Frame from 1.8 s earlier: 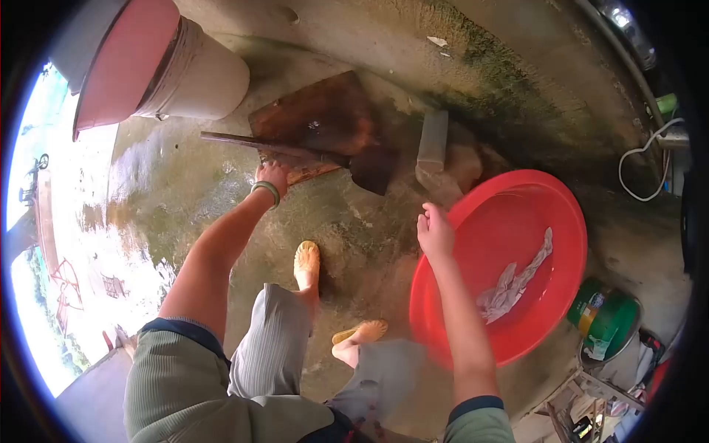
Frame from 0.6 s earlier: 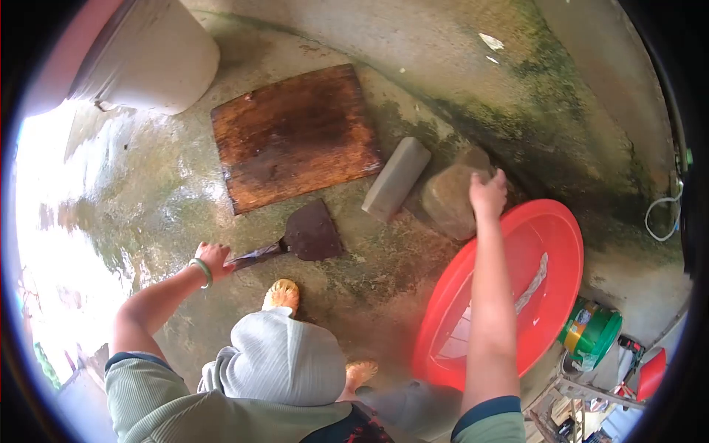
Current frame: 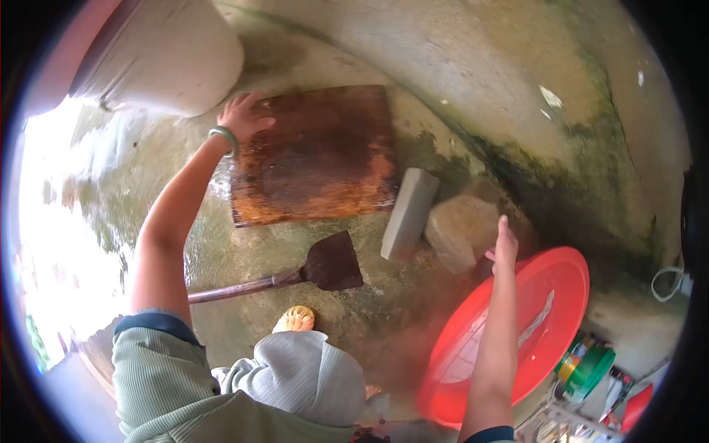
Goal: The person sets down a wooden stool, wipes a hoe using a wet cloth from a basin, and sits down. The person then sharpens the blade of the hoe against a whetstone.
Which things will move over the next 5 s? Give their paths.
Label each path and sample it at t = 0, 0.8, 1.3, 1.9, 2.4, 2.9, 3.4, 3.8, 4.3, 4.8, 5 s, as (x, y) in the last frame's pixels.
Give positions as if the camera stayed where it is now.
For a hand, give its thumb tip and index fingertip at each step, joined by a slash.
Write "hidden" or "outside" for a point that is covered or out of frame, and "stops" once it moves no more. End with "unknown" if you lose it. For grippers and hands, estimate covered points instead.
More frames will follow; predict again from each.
small wooden stool: hidden outside outside outside outside outside (434, 439) outside outside outside hidden
large red plastic basin: (512, 334) (508, 354) (505, 396) (502, 401) (505, 407) (501, 402) (482, 394) (475, 396) (474, 388) (498, 388) (504, 385)
left hand: (267, 121)/(253, 91) (441, 342)/(456, 334) (456, 440)/(470, 415) (465, 407)/(488, 411) (463, 416)/(489, 414) (463, 420)/(486, 417) (467, 425)/(481, 417) (470, 425)/(478, 419) (469, 431)/(479, 416) (464, 439)/(473, 419) (460, 437)/(471, 422)
right hand: (503, 216)/(496, 221) outside outside outside outside outside outside/(449, 439) outside/(452, 435) (385, 435)/(381, 426) outside/(363, 441) outside

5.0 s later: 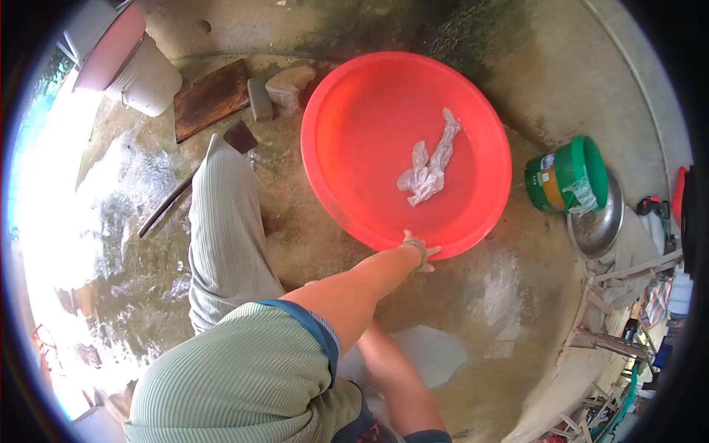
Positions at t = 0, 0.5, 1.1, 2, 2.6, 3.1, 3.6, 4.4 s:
hoe with dark wooden handle: (188, 181) (188, 181) (188, 181) (202, 176) (211, 178) (287, 112) (346, 126) (341, 140)
large red plastic basin: (405, 155) (374, 140) (374, 140) (403, 146) (401, 148) (399, 158) stops
left hand: (433, 270)/(438, 249) (377, 197)/(364, 190) (277, 143)/(293, 108) (185, 196)/(179, 180) (185, 215)/(180, 213) (252, 128)/(250, 120) (339, 123)/(337, 118) (258, 115)/(255, 103)
right hand: (327, 298)/(337, 277) (371, 248)/(364, 246) (388, 231)/(393, 227) (414, 221)/(417, 220) (460, 194)/(463, 193) (434, 201)/(440, 190) (418, 188)/(434, 174) (431, 167)/(433, 161)

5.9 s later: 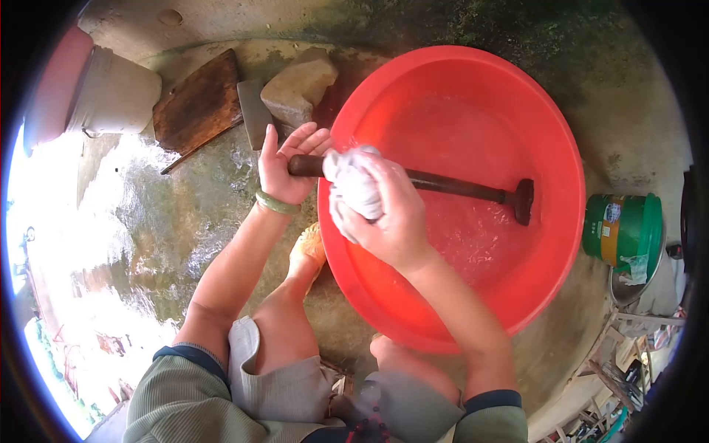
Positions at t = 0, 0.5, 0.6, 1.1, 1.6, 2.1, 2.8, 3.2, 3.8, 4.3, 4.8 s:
hoe with dark wooden handle: (427, 183) (406, 176) (411, 181) (438, 193) (417, 191) (392, 179) (367, 157) (384, 174) (434, 222) outside (127, 319)
white wet cloth: (357, 186) (445, 191) (478, 205) (353, 176) (460, 205) (437, 209) (270, 130) (414, 165) (465, 291) (454, 309) (454, 309)
left hand: (274, 127)/(311, 125) (310, 146)/(320, 126) (308, 152)/(320, 132) (299, 149)/(327, 151) (289, 150)/(318, 146) (269, 130)/(327, 121) (257, 129)/(275, 115) (300, 148)/(323, 152) (347, 249)/(343, 232) outside (150, 344)/(152, 342)
right hand: (349, 200)/(365, 155) (449, 199)/(451, 166) (486, 205)/(487, 177) (316, 193)/(318, 168) (476, 206)/(481, 191) (432, 232)/(442, 222) (290, 148)/(301, 126) (444, 185)/(455, 178) (461, 298)/(466, 306) (546, 375)/(546, 360) (216, 310)/(242, 305)

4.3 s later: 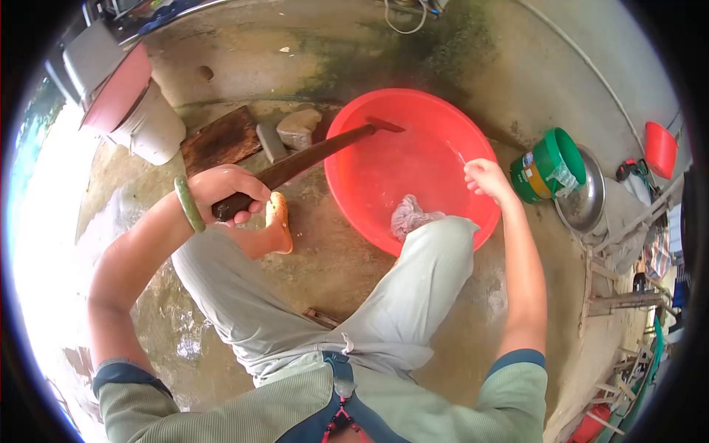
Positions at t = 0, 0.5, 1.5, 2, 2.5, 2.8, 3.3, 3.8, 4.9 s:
hoe with dark wooden handle: (310, 156) (229, 177) (250, 171) (219, 125) (220, 132) (223, 127) (237, 215) (264, 215) (262, 220)
large red plastic basin: (410, 172) (410, 172) (438, 190) stops
chunky tan sharpening stone: (299, 127) (299, 127) (299, 127) (299, 127) (301, 141) (294, 164) (295, 144) stops
left hand: (266, 193)/(261, 201) (230, 209)/(228, 214) (249, 214)/(245, 217) (208, 167)/(212, 170) (208, 165)/(208, 176) (208, 170)/(213, 172) (221, 266)/(226, 261) (261, 267)/(258, 259) (250, 271)/(259, 279)
right hand: (466, 167)/(466, 170) (319, 126)/(326, 129) (428, 281)/(427, 262) (303, 116)/(309, 111) (290, 116)/(304, 105) (282, 147)/(289, 133) (252, 198)/(249, 188) (269, 204)/(264, 196) (267, 208)/(263, 203)

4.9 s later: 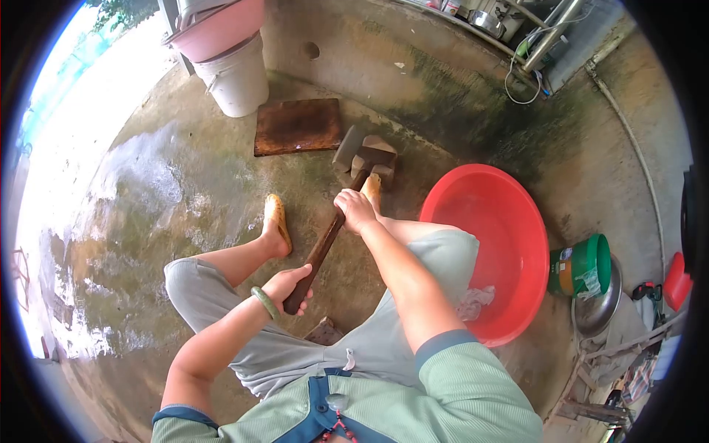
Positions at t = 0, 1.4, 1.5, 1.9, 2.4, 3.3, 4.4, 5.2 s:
hoe with dark wooden handle: (335, 225) (326, 223) (327, 222) (331, 218) (338, 203) (349, 201) (316, 227) (327, 234)
left hand: (309, 271)/(313, 281) (290, 288)/(288, 301) (298, 279)/(294, 290) (296, 286)/(293, 295) (306, 261)/(302, 270) (315, 246)/(310, 260) (283, 268)/(289, 262) (294, 266)/(306, 267)
right hand: (339, 213)/(338, 207) (320, 225)/(323, 217) (324, 218)/(328, 209) (324, 218)/(326, 211) (330, 204)/(334, 194) (349, 197)/(351, 191) (328, 209)/(330, 208) (340, 217)/(341, 212)

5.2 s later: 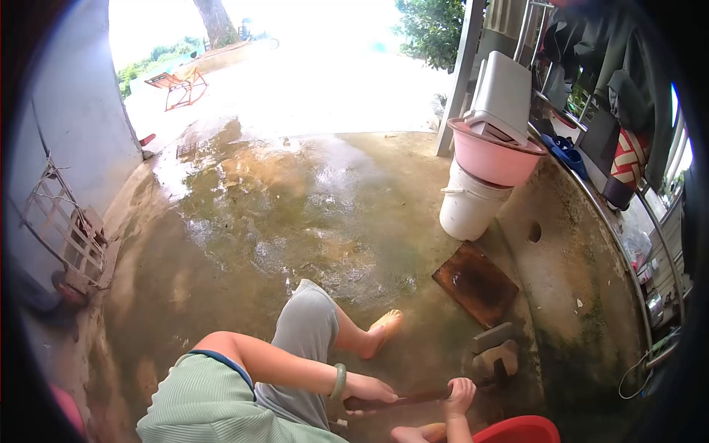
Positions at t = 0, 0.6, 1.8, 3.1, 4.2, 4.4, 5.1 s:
hoe with dark wooden handle: (432, 395) (457, 386) (459, 381) (463, 386) (460, 389) (470, 383) (457, 394)
left hand: (398, 400)/(399, 404) (412, 391)/(407, 397) (410, 396)/(401, 400) (425, 402)/(415, 405) (406, 401)/(400, 416) (435, 388)/(431, 405) (403, 407)/(392, 419)
right hand: (446, 388)/(452, 387) (459, 378)/(465, 378) (455, 372)/(462, 372) (462, 373)/(472, 373) (459, 375)/(467, 376) (472, 369)/(480, 370) (456, 384)/(461, 385)

